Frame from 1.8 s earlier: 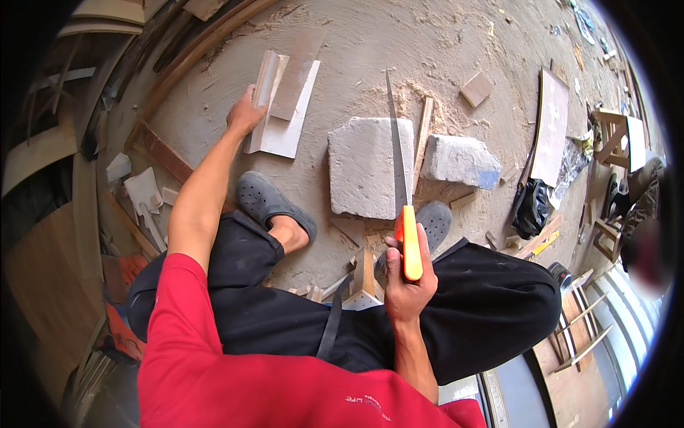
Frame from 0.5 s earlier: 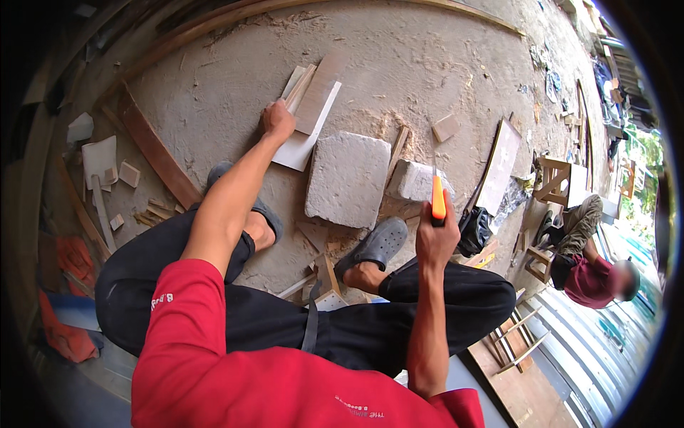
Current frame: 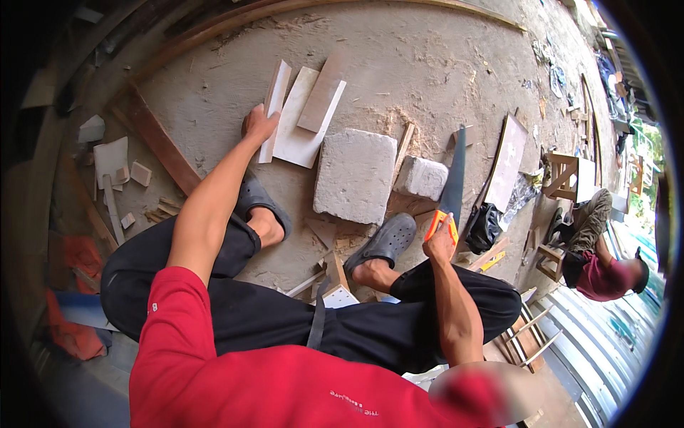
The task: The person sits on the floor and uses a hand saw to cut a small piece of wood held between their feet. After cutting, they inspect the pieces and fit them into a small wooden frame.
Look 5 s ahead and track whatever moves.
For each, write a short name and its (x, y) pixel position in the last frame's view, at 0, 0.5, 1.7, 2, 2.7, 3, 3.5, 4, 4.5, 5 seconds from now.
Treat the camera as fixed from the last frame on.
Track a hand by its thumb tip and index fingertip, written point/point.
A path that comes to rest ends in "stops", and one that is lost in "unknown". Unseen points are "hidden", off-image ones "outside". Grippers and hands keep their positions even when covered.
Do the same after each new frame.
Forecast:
hand saw with orange and yellow handle: (452, 193) (448, 208) (452, 216) stops
narrow plywood strip with pale face: (274, 110) (258, 123) (264, 105) (323, 142) (328, 183) (320, 183) (318, 189) (358, 200) (352, 192) (342, 176)
narrow brown plywood strip: (322, 92) (322, 92) (306, 59) (386, 131) (381, 175) (370, 168) (394, 183) (401, 207) (414, 218) (399, 187)
wide white board: (300, 131) (300, 131) (296, 114) (356, 169) (352, 201) (351, 196) (351, 201) (387, 213) (391, 207) (362, 206)
left hand: (278, 113)/(267, 111) (266, 129)/(257, 132) (274, 105)/(275, 107) (330, 149)/(323, 148) (336, 188)/(328, 181) (328, 186)/(322, 181) (325, 190)/(322, 187) (362, 194)/(377, 196) (352, 185)/(367, 188) (346, 169)/(355, 172)
right hand: (431, 238)/(454, 213) (405, 246)/(424, 227) (305, 76)/(325, 78) (377, 143)/(399, 134) (367, 180)/(387, 167) (355, 175)/(378, 159) (366, 186)/(390, 185) (392, 190)/(373, 187) (414, 201)/(387, 186) (383, 183)/(374, 174)

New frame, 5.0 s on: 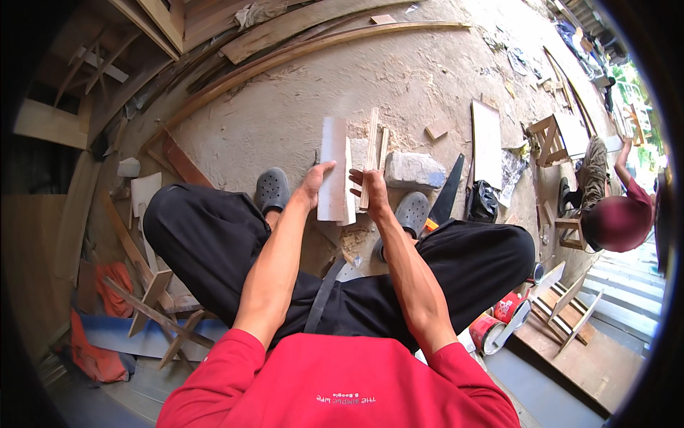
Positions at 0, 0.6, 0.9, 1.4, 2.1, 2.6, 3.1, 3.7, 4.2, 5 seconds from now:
narrow plywood strip with pale face: (332, 169) (325, 183) (331, 171) (337, 165) (336, 169) (333, 171) (331, 169) (332, 168) stops
narrow brown plywood strip: (370, 157) (368, 195) (375, 192) (377, 178) stops
left hand: (334, 162)/(344, 167) (327, 180)/(324, 180) (336, 173)/(328, 170) (339, 174)/(331, 170) (339, 180)/(331, 181) (335, 181)/(328, 183) (334, 181)/(327, 181) (337, 180)/(328, 177) (340, 186)/(329, 181) (333, 197)/(330, 195)
right hand: (367, 170)/(362, 169) (357, 206)/(377, 207) (358, 206)/(386, 204) (370, 197)/(384, 193) (364, 197)/(377, 190) (365, 194)/(373, 192) (363, 194)/(374, 194) (362, 215)/(369, 213) (365, 201)/(369, 216) (362, 218)/(369, 221)

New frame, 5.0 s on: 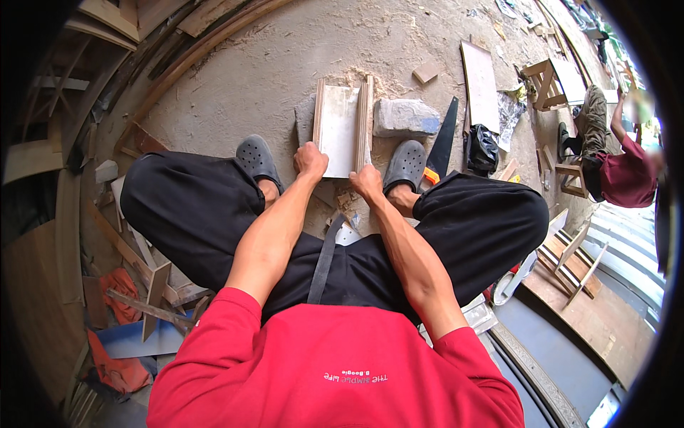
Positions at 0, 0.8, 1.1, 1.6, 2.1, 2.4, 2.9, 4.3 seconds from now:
left hand: (319, 156)/(315, 154) (319, 157)/(313, 155) (325, 153)/(310, 153) (330, 157)/(319, 160) (315, 162)/(310, 165) (318, 163)/(310, 163) (319, 165)/(312, 164) (315, 139)/(316, 152)
right hand: (354, 174)/(361, 176) (352, 173)/(359, 175) (349, 169)/(362, 174) (355, 157)/(365, 176) (352, 162)/(363, 176) (354, 162)/(365, 175) (354, 164)/(366, 173) (352, 167)/(358, 176)

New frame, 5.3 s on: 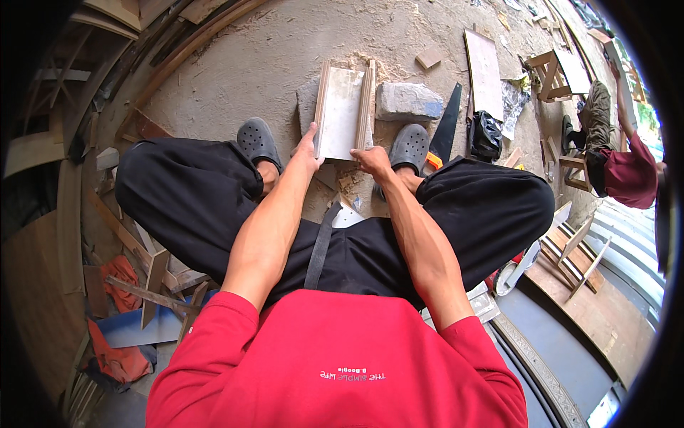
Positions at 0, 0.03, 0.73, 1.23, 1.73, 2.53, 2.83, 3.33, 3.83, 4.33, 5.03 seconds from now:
left hand: (315, 120)/(319, 131) (314, 120)/(318, 131) (324, 124)/(314, 140) (319, 142)/(310, 138) (318, 142)/(313, 143) (319, 141)/(315, 143) (318, 141)/(314, 143) (318, 141)/(313, 142) (330, 128)/(309, 131) (319, 119)/(317, 126) (315, 119)/(314, 125)
right hand: (353, 151)/(361, 163) (353, 152)/(361, 163) (352, 150)/(362, 156) (353, 154)/(360, 157) (354, 155)/(359, 158) (353, 154)/(361, 159) (353, 153)/(360, 159) (355, 154)/(360, 158) (352, 147)/(363, 153) (360, 132)/(360, 138) (356, 134)/(356, 140)

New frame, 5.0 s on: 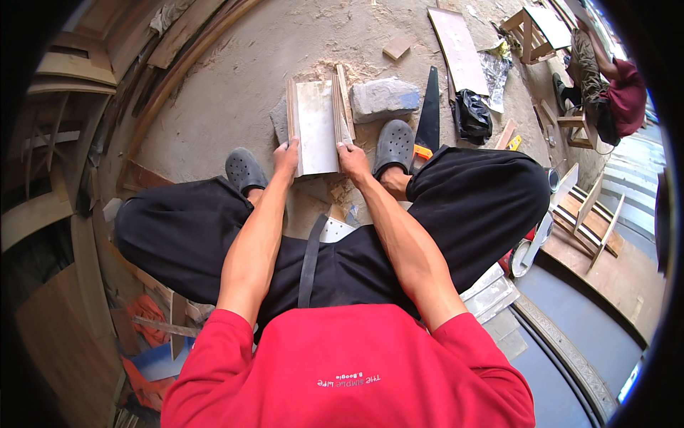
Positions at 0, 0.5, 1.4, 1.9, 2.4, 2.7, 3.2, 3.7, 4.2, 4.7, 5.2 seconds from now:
small square wood piece: (397, 47) (397, 47) (397, 47) (397, 47) (397, 47) (397, 47) (394, 54) (373, 47) (313, 161) (318, 163) (315, 171)
left hand: (295, 137)/(297, 142) (295, 134)/(294, 143) (311, 139)/(294, 142) (310, 127)/(292, 141) (284, 113)/(288, 134) (271, 109)/(288, 138) (272, 112)/(285, 146) (279, 115)/(289, 137) (289, 148)/(294, 158) (303, 151)/(308, 154) (306, 157)/(308, 158)
right hand: (339, 143)/(341, 148) (336, 142)/(341, 146) (326, 148)/(348, 136) (355, 129)/(354, 137) (364, 127)/(363, 139) (369, 111)/(371, 115) (397, 52)/(392, 43) (383, 52)/(385, 45) (325, 158)/(323, 148) (333, 165)/(331, 160) (327, 171)/(324, 164)

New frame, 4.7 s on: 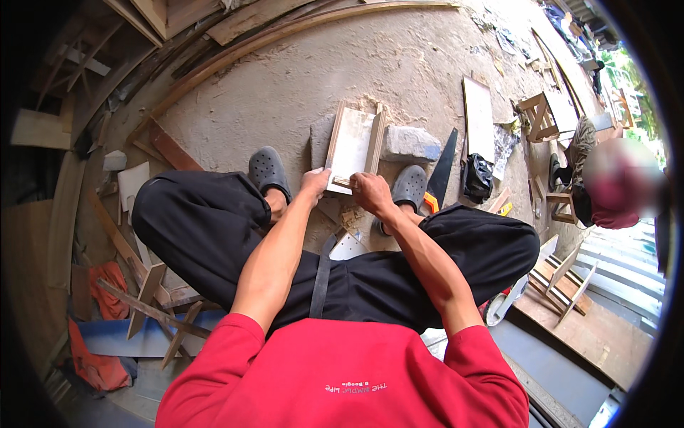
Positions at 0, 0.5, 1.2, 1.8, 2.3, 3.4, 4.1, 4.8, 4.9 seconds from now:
small square wood piece: (344, 182) (339, 189) (343, 191) (340, 190) (339, 190) (411, 181) (395, 178) hidden hidden
left hand: (329, 169)/(330, 173) (330, 175)/(329, 177) (323, 175)/(324, 177) (321, 178)/(316, 174) (321, 178)/(316, 174) (352, 129)/(345, 128) (332, 130)/(330, 142) (250, 161)/(254, 164) (239, 171)/(245, 175)
right hand: (355, 188)/(354, 184) (347, 193)/(346, 185) (362, 186)/(368, 170) (354, 192)/(356, 190) (354, 193)/(355, 191) (412, 184)/(414, 190) (391, 189)/(393, 193) (281, 142)/(285, 126) (257, 147)/(258, 136)

